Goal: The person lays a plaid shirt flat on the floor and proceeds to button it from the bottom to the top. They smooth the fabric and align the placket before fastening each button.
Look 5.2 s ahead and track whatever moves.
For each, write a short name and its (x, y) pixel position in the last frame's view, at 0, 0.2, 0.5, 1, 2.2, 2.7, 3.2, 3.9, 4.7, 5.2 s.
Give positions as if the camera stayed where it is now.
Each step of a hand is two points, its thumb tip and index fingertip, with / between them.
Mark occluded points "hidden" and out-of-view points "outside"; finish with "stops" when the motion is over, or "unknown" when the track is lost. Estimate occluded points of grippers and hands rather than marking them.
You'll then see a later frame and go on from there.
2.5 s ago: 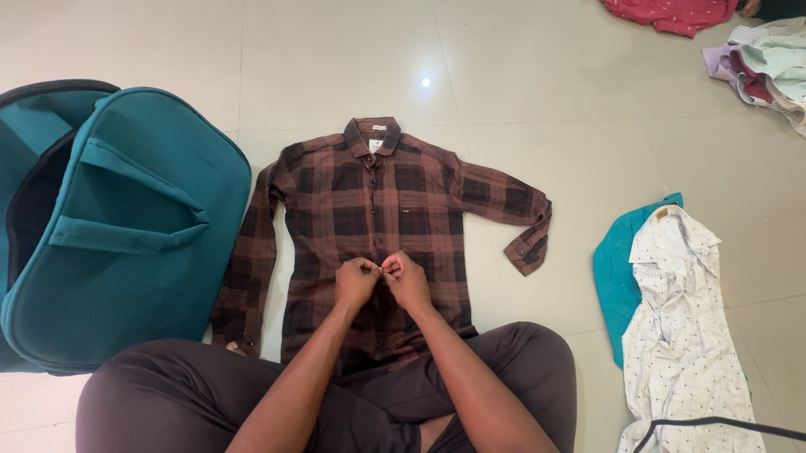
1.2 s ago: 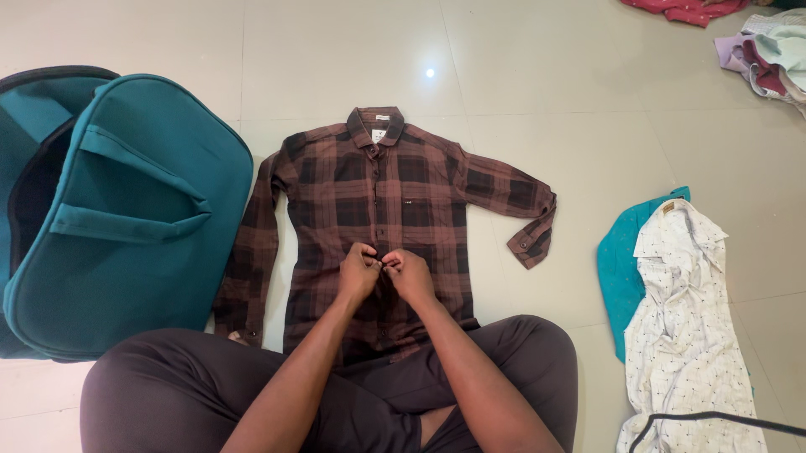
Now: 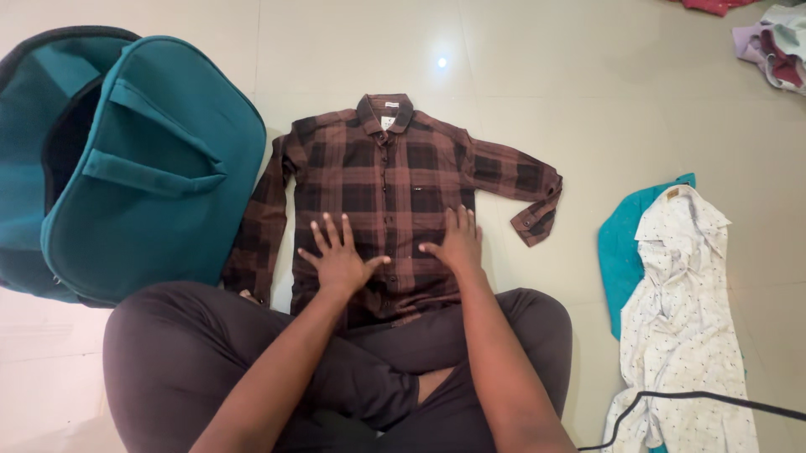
left hand: (390, 259)/(341, 214) (386, 271)/(342, 221) (379, 254)/(336, 213) (308, 179)/(274, 155) (236, 129)/(233, 114) (329, 181)/(297, 150) (332, 186)/(306, 153) (383, 289)/(354, 225) (384, 245)/(383, 241) (386, 247)/(386, 239)
right hand: (419, 249)/(449, 205) (413, 254)/(442, 204) (416, 258)/(443, 215) (428, 243)/(450, 210) (429, 245)/(448, 213) (430, 248)/(452, 213) (502, 192)/(521, 184) (405, 283)/(425, 222) (397, 252)/(402, 239) (396, 247)/(399, 233)

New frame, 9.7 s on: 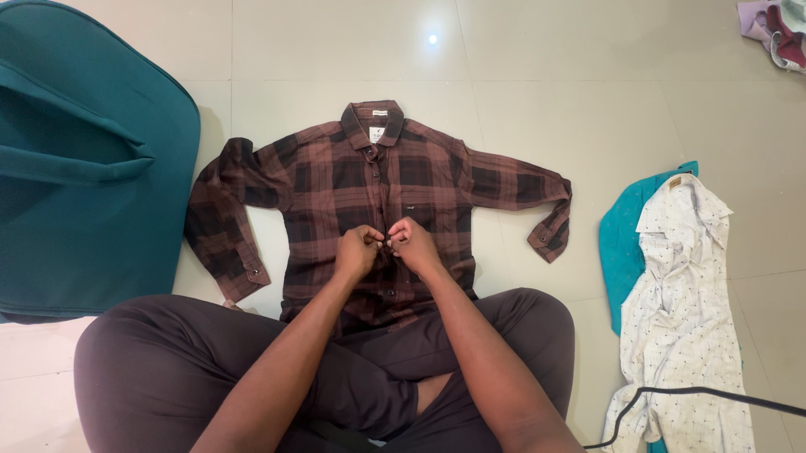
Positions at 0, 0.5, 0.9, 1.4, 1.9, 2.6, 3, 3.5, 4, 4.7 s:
left hand: (379, 243)/(379, 239) (378, 243)/(378, 238) (377, 240)/(377, 235) (383, 236)/(379, 238) (381, 236)/(377, 236) (380, 236)/(375, 232) (378, 238)/(374, 231) (378, 238)/(373, 233) (378, 243)/(363, 225) (388, 257)/(348, 216)
right hand: (390, 242)/(391, 234) (395, 237)/(392, 231) (390, 240)/(390, 228) (386, 242)/(390, 231) (386, 244)/(389, 235) (387, 243)/(387, 235) (386, 243)/(386, 235) (386, 242)/(387, 235) (408, 232)/(427, 201) (412, 240)/(439, 204)

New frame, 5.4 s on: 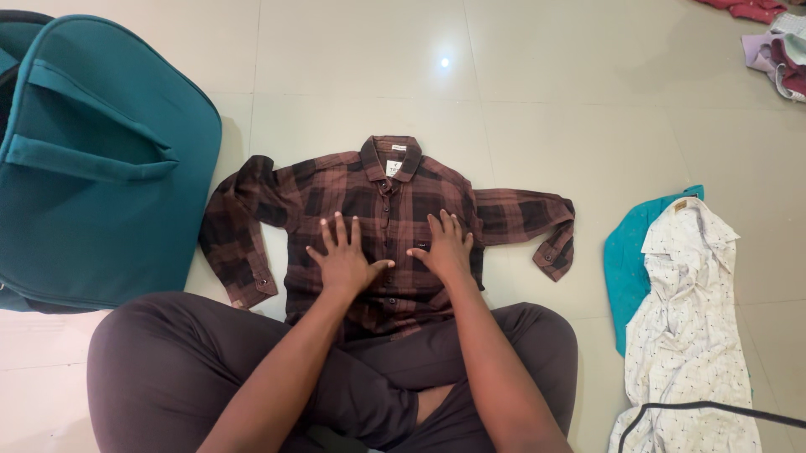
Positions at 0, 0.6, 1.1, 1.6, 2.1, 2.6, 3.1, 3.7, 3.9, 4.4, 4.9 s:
left hand: (394, 266)/(352, 219) (377, 207)/(369, 187) (395, 171)/(388, 166) (388, 183)/(381, 171) (357, 297)/(339, 240) (372, 244)/(368, 240) (379, 254)/(377, 248) (379, 257)/(375, 252) (380, 258)/(378, 250) (384, 255)/(381, 250) (383, 249)/(380, 248)
right hand: (407, 256)/(432, 216) (391, 261)/(401, 246) (376, 286)/(387, 277) (373, 291)/(386, 283) (389, 287)/(404, 278) (401, 255)/(408, 253) (399, 246)/(389, 243) (390, 252)/(400, 249) (395, 254)/(399, 248) (399, 252)/(394, 249) (390, 250)/(390, 250)

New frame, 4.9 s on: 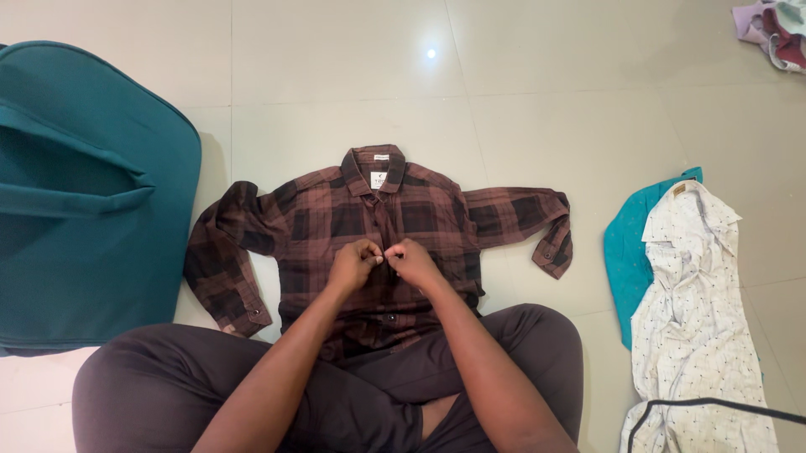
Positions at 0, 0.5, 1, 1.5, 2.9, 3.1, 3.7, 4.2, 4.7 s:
right hand: (387, 257)/(387, 257) (383, 256)/(384, 256) (382, 258)/(382, 257) (383, 262)/(384, 259) (391, 253)/(394, 241) stops

